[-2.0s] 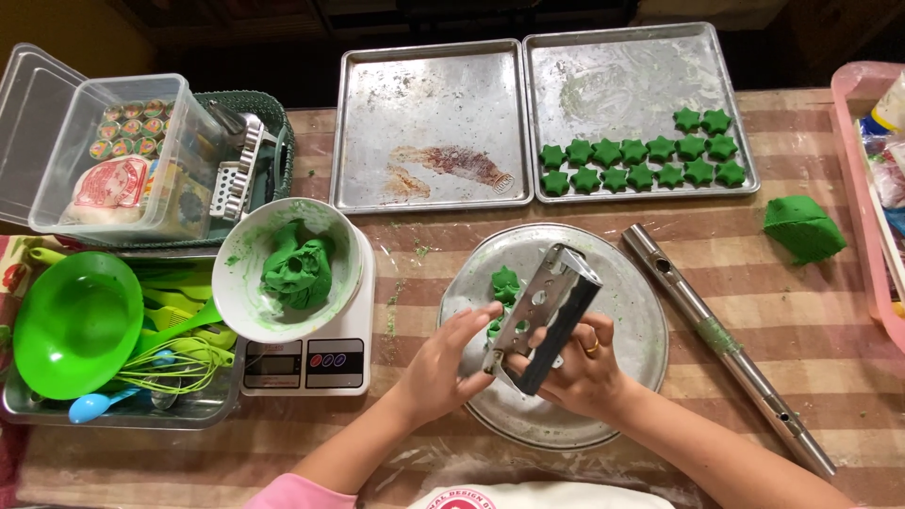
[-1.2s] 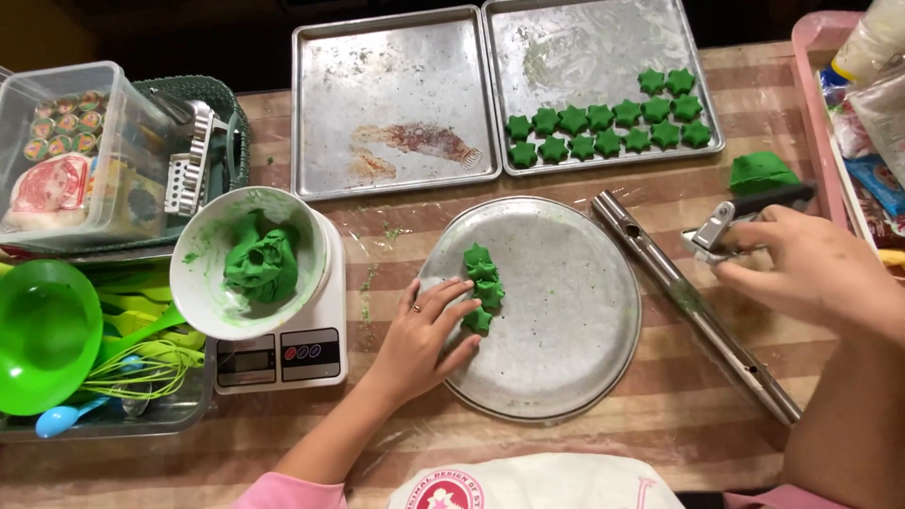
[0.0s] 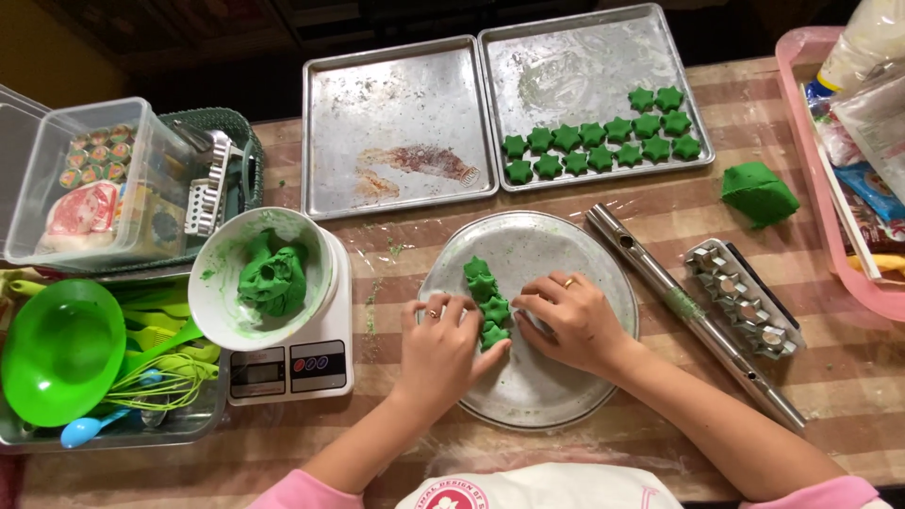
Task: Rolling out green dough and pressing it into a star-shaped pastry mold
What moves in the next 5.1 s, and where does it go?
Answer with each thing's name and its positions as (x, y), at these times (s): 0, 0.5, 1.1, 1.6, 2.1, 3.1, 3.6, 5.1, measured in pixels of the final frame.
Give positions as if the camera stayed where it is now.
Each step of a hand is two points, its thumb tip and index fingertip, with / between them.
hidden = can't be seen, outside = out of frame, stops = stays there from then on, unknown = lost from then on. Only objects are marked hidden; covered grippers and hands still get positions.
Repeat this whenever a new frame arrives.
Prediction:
green dough star: (493, 336) (511, 325) (500, 302) (500, 294) (502, 299) stops
green dough star: (496, 311) (526, 314) (528, 303) (535, 294) (548, 278) (543, 276) (532, 275) hidden
left hand: (504, 345)/(474, 326) (525, 333)/(515, 316) (508, 317)/(493, 291) (498, 305)/(487, 280) (497, 304)/(489, 277) (506, 314)/(496, 283) (507, 317)/(498, 287) (507, 313)/(499, 293)
right hand: (518, 312)/(516, 307) (532, 288)/(524, 291) (519, 313)/(511, 287) (528, 284)/(521, 281) (525, 309)/(518, 285) (513, 307)/(516, 298) (516, 307)/(516, 306) (536, 288)/(525, 295)

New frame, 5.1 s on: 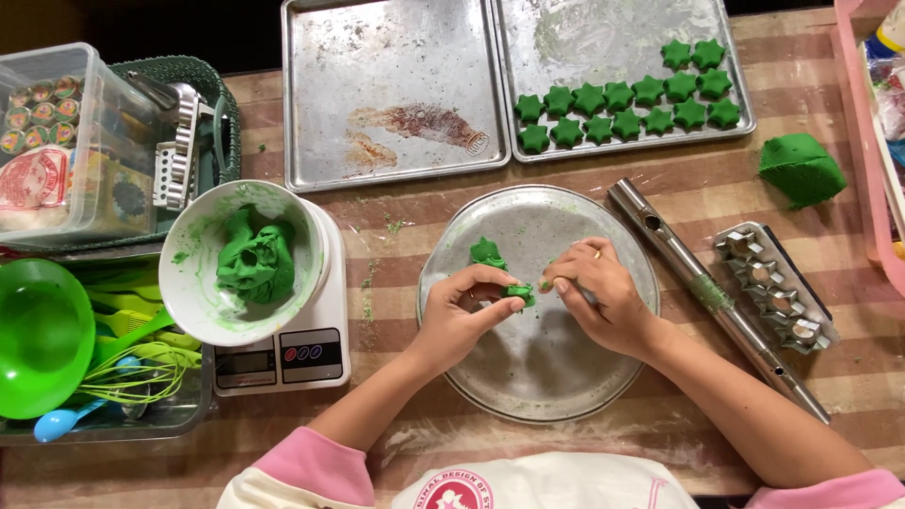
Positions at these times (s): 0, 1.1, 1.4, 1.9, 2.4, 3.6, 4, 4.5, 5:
right hand: (558, 279)/(544, 286) (536, 302)/(537, 301) (534, 300)/(537, 299) (534, 303)/(535, 299) (535, 301)/(539, 299) (540, 299)/(539, 299) stops

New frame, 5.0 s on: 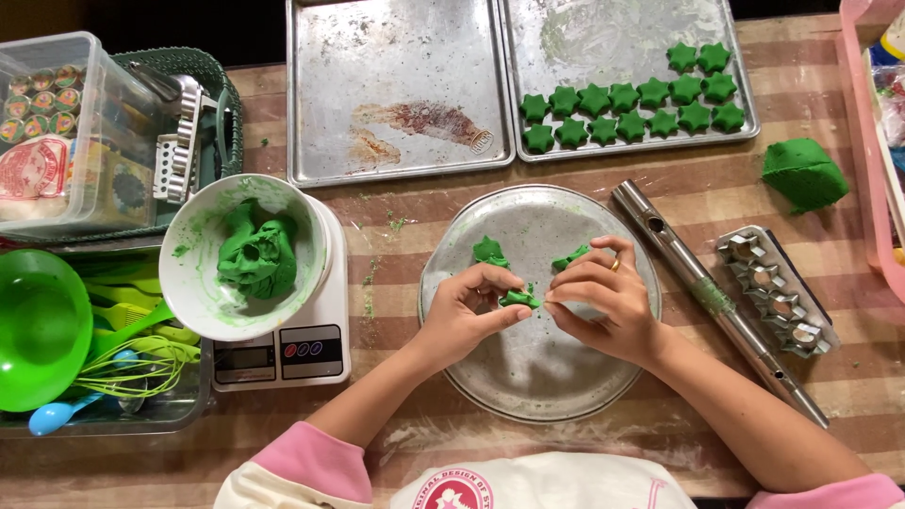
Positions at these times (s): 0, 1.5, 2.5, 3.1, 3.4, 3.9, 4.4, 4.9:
left hand: (527, 314)/(521, 283) (527, 307)/(524, 287) (520, 297)/(521, 279) (518, 292)/(523, 281) (516, 294)/(522, 282) (514, 289)/(517, 275) (527, 314)/(520, 287) (527, 312)/(519, 282)

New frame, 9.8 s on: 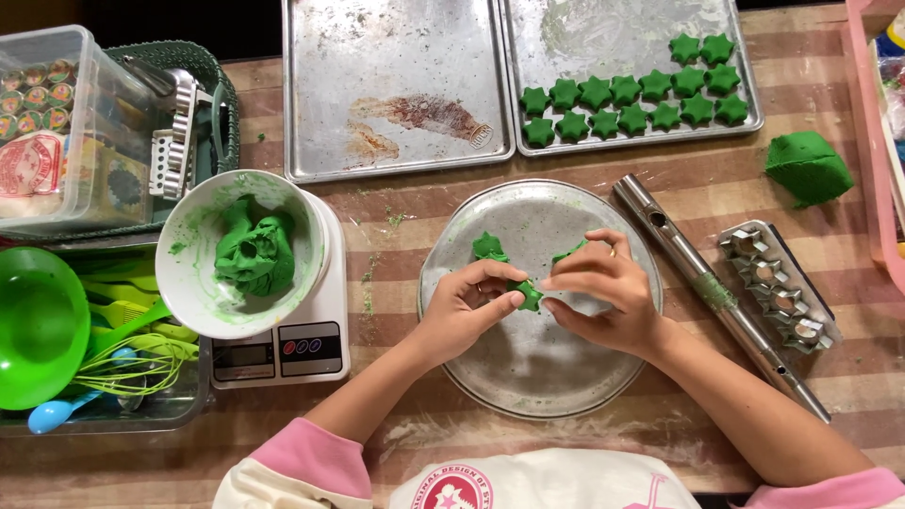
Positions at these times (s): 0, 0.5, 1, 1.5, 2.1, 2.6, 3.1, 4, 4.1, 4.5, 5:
left hand: (519, 297)/(523, 275) (525, 302)/(523, 280) (534, 315)/(534, 294) (526, 304)/(526, 286) (526, 305)/(527, 285) (524, 297)/(522, 280) (519, 295)/(513, 280) (516, 292)/(509, 276) (516, 290)/(508, 274) (517, 292)/(509, 266) (521, 299)/(520, 275)

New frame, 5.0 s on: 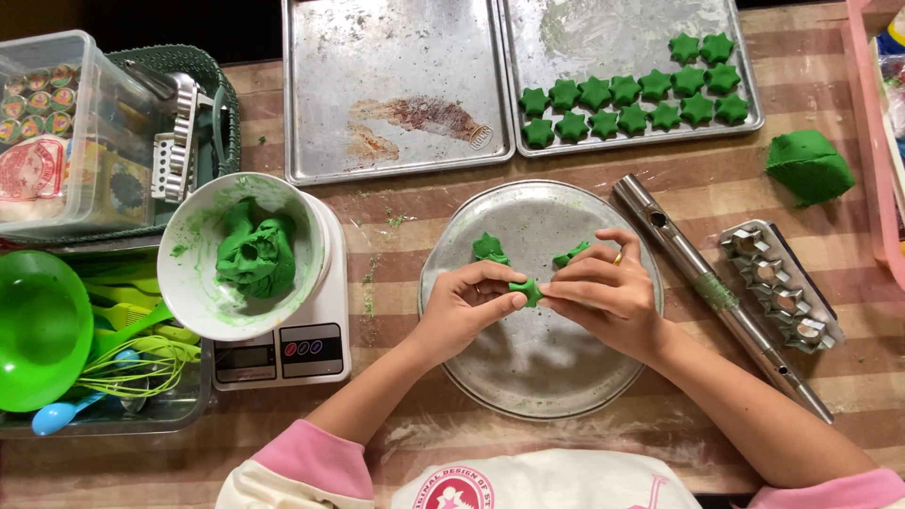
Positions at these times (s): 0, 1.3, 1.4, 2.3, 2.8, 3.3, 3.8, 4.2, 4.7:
left hand: (521, 300)/(520, 275) (528, 309)/(523, 288) (528, 307)/(523, 286) (527, 305)/(524, 282) (523, 297)/(521, 277) (514, 286)/(510, 258) (516, 286)/(511, 259) (511, 287)/(505, 253) (531, 310)/(524, 272)
right hand: (543, 295)/(543, 295) (536, 307)/(541, 294) (536, 305)/(542, 294) (538, 301)/(544, 291) (540, 297)/(538, 287) (544, 285)/(540, 279) (543, 287)/(544, 285) (552, 277)/(549, 280) (534, 308)/(531, 284)

